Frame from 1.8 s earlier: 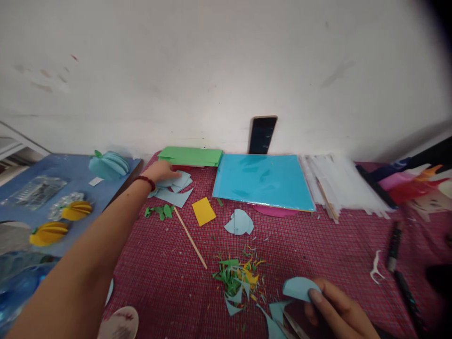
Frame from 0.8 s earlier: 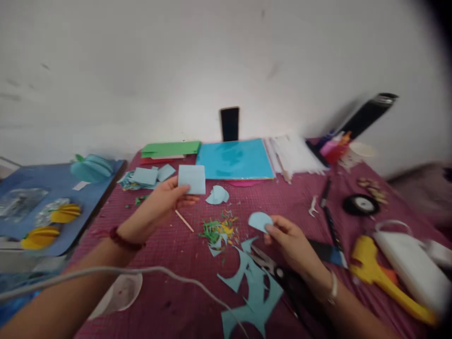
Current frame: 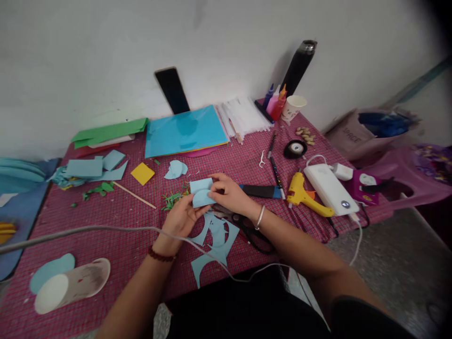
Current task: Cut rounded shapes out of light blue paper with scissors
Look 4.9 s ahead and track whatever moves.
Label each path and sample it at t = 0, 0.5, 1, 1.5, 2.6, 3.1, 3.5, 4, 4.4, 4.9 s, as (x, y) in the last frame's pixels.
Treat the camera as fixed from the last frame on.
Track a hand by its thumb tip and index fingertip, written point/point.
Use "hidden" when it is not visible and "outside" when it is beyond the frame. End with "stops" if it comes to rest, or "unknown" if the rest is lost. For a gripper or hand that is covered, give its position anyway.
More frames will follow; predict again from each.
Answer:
light blue half-round paper piece: (203, 198) (202, 198) (199, 200) (195, 202) (210, 188) (210, 189) stops
light blue paper square: (201, 187) (201, 190) (198, 190) (195, 192) (115, 183) stops
light blue paper rectangle: (85, 168) (85, 168) (85, 168) (85, 168) hidden (97, 174) (95, 175) (92, 177) (92, 175) (92, 172)
left hand: (197, 195)/(203, 192) (192, 191)/(199, 187) (199, 198)/(197, 193) (189, 193)/(192, 189) (117, 163)/(116, 152) (113, 162)/(111, 159) unknown
right hand: (209, 194)/(214, 199) (209, 195)/(214, 201) (216, 178)/(213, 180) (207, 198)/(210, 195) (214, 185)/(219, 193) (214, 187)/(220, 195) stops

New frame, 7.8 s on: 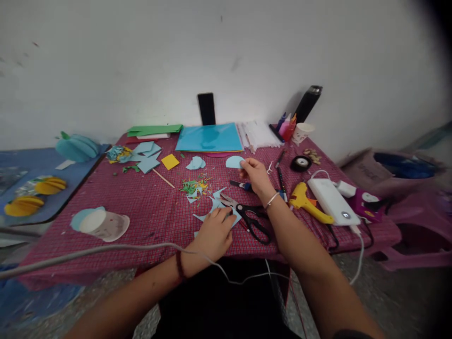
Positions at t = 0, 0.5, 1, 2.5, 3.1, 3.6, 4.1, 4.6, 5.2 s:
light blue half-round paper piece: (234, 162) (224, 173) (216, 179) (203, 159) (208, 154) (194, 169) (192, 168) (193, 171) (164, 160)
light blue creased paper circle: (84, 218) (84, 218) (84, 218) (133, 210) (197, 178) (197, 182) (197, 179) (199, 182) (172, 171)
light blue paper offcuts: (220, 209) (212, 196) (202, 196) (198, 195) stops
left hand: (229, 232)/(239, 218) (210, 215)/(220, 216) (205, 179)/(203, 175) (128, 191)/(126, 186) (190, 164)/(190, 162) (186, 170)/(191, 163) (190, 167)/(189, 172) (186, 166)/(190, 170) (158, 158)/(158, 162)
right hand: (241, 161)/(244, 168) (230, 171)/(234, 176) (221, 177)/(223, 182) (206, 157)/(210, 159) (212, 153)/(215, 156) (195, 166)/(200, 168) (200, 172)/(201, 172) (198, 169)/(202, 169) (201, 164)/(192, 163)

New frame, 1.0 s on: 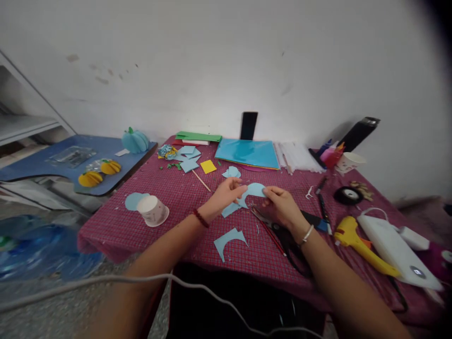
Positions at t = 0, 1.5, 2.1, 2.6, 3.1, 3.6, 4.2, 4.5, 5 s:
light blue half-round paper piece: (256, 190) (242, 169) (249, 166) (235, 177) (232, 176) (234, 178) (208, 164) (204, 163) (214, 167)
light blue creased paper circle: (135, 201) (169, 203) (228, 187) (228, 190) (228, 187) (230, 191) (206, 176) (204, 174) (215, 178)
light blue apple-shaped paper cutout: (232, 171) (232, 171) (232, 171) (232, 171) (232, 171) (232, 171) (230, 171) (229, 161) (229, 159)
left hand: (245, 188)/(242, 184) (181, 184)/(179, 179) (232, 171)/(231, 170) (227, 176)/(232, 171) (231, 174)/(228, 178) (228, 173)/(231, 177) (204, 160)/(202, 164) (205, 161)/(201, 163) (215, 163)/(214, 165)
right hand: (262, 190)/(262, 195) (246, 167)/(249, 171) (254, 165)/(256, 169) (238, 174)/(241, 176) (240, 180)/(242, 181) (238, 177)/(242, 179) (236, 174)/(227, 171) (233, 163)/(232, 165) (232, 157)/(237, 162)

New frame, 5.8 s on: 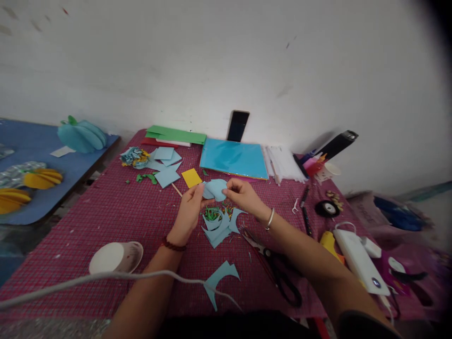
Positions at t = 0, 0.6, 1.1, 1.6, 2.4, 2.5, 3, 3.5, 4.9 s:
light blue half-round paper piece: (208, 191) (201, 195) (193, 195) (199, 197) (196, 200) (197, 199) (189, 186) (220, 155) (222, 151)
light blue creased paper circle: (206, 191) (200, 195) (191, 195) (198, 198) (196, 200) (196, 199) (189, 186) hidden hidden
light blue apple-shaped paper cutout: (218, 189) (211, 188) (194, 196) (200, 198) (197, 200) (198, 200) hidden hidden hidden
small light blue rounded paper cutout: hidden hidden (220, 183) (206, 193) (195, 195) (196, 195) hidden hidden hidden
left hand: (207, 186)/(211, 187) (198, 184)/(200, 184) (199, 191)/(197, 181) (199, 186)/(201, 184) (205, 195)/(203, 188) (206, 195)/(202, 189) (205, 183)/(202, 185) (223, 155)/(223, 158) (224, 156)/(224, 153)
right hand: (221, 191)/(229, 193) (216, 183)/(221, 188) (220, 187)/(224, 183) (209, 189)/(211, 189) (232, 187)/(230, 178) (233, 186)/(230, 177) (240, 178)/(238, 162) (240, 175)/(239, 157) (242, 179)/(236, 171)

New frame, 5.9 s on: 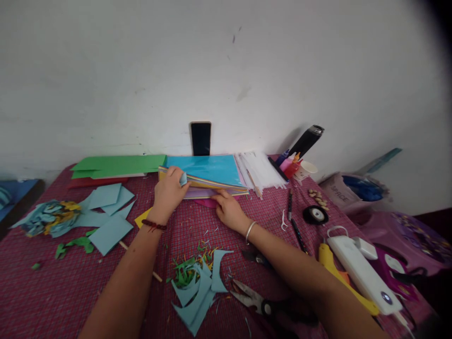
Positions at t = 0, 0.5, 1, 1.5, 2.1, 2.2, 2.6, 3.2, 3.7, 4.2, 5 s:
light blue half-round paper piece: (183, 179) (183, 179) (183, 179) (186, 180) (186, 180) (186, 181) (186, 181) (186, 179) (189, 181) stops

